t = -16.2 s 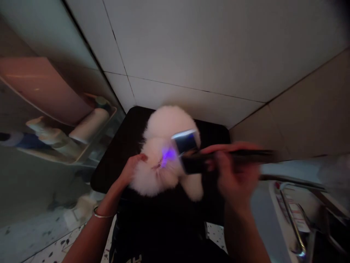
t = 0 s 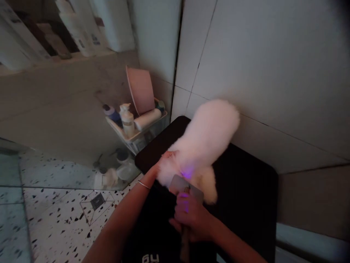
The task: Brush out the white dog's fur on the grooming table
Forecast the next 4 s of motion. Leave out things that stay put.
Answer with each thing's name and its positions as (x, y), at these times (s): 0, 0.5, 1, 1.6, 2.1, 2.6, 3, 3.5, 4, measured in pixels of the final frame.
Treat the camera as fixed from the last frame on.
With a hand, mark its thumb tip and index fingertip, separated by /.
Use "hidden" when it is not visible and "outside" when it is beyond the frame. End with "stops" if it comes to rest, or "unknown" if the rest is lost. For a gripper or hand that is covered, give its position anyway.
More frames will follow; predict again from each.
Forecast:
slicker brush with wooden handle: (186, 197) (184, 195) (180, 189) (177, 195) (210, 197) (205, 178) (216, 182) (279, 201) (250, 199)
right hand: (173, 215)/(184, 222) (171, 210)/(181, 217) (165, 208)/(175, 216) (164, 211)/(176, 218) (205, 205)/(209, 206) (210, 172)/(211, 176) (228, 180)/(232, 184) (287, 199)/(296, 206) (246, 201)/(248, 198)

